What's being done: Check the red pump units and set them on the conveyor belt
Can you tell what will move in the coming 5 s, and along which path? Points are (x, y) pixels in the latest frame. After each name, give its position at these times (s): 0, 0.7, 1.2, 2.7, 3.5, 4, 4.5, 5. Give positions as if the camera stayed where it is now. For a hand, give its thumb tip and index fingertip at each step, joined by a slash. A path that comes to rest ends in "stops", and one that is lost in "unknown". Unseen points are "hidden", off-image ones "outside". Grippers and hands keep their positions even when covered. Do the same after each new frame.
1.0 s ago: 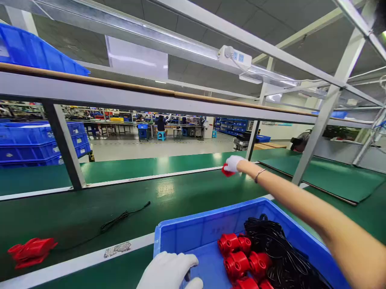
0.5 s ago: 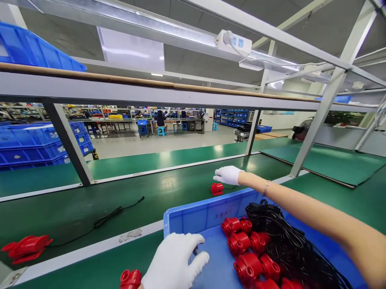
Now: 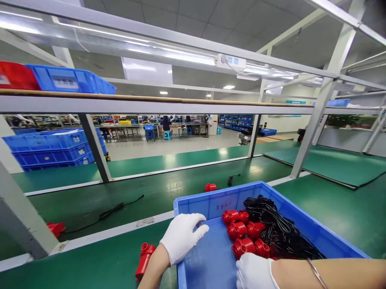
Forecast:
red pump with black cord: hidden (215, 216) (189, 231) (314, 144) (300, 115) (243, 154) (226, 182) (226, 182)
left hand: (207, 227)/(208, 222) (209, 222)/(213, 201) (177, 218)/(202, 198) (222, 257)/(218, 230) (239, 287)/(229, 269) unknown
right hand: outside (218, 222)/(227, 222) (214, 234)/(213, 234) (331, 148)/(303, 149) (305, 106)/(289, 121) (242, 156)/(244, 154) (222, 176)/(224, 174) (209, 264)/(212, 253)

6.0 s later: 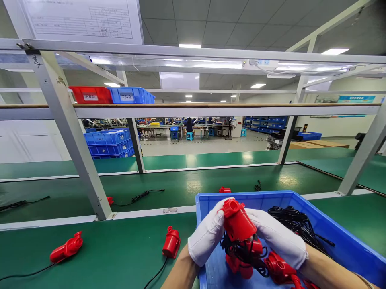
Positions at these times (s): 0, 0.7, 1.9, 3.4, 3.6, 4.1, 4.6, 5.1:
red pump with black cord: (238, 223) (234, 217) (204, 194) (246, 222) (266, 161) (268, 158) (243, 184) (243, 184)
left hand: (224, 211)/(233, 200) (233, 223)/(229, 202) (193, 194)/(210, 197) (237, 234)/(235, 231) (232, 224)/(221, 198) unknown
right hand: (239, 215)/(232, 226) (247, 273)/(257, 274) (250, 244)/(259, 258) (255, 241)/(245, 238) (276, 169)/(272, 180) (265, 158)/(270, 160) (242, 179)/(245, 178) (250, 276)/(254, 273)

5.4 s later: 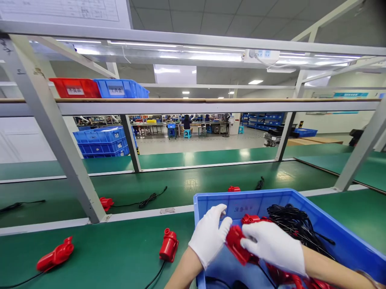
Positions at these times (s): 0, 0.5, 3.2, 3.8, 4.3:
red pump with black cord: (239, 243) (221, 216) (273, 159) (266, 173) (260, 175)
right hand: (246, 239)/(253, 246) (241, 249)/(233, 245) (295, 148)/(279, 167) (261, 171)/(263, 169) (243, 187)/(246, 187)

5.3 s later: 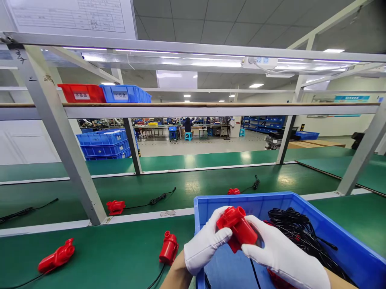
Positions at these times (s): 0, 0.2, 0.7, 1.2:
red pump with black cord: (238, 227) (238, 234) (238, 232) (241, 244)
left hand: (236, 233)/(235, 209) (236, 245)/(233, 207) (240, 242)/(227, 214) (229, 237)/(233, 220)
right hand: (242, 248)/(236, 232) (243, 260)/(234, 227) (252, 253)/(248, 229) (256, 271)/(241, 253)

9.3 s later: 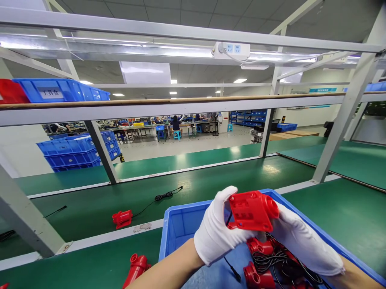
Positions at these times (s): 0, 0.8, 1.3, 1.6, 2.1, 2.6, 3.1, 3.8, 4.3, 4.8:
red pump with black cord: hidden hidden hidden (216, 187) (218, 184) (197, 196) stops
red pump with black cord: (258, 277) (258, 277) (258, 277) (258, 277) (258, 277) (258, 277) (248, 237) (198, 187) (207, 192) (230, 204)
left hand: (257, 235)/(235, 190) (244, 211)/(233, 200) (248, 216)/(237, 200) (243, 217)/(232, 201) (249, 258)/(231, 248) (225, 199)/(227, 201) (227, 198)/(230, 205) (188, 178)/(210, 181) (191, 179)/(215, 184) (211, 191)/(220, 184)
right hand: (273, 202)/(256, 219) (263, 200)/(250, 221) (267, 194)/(260, 215) unknown

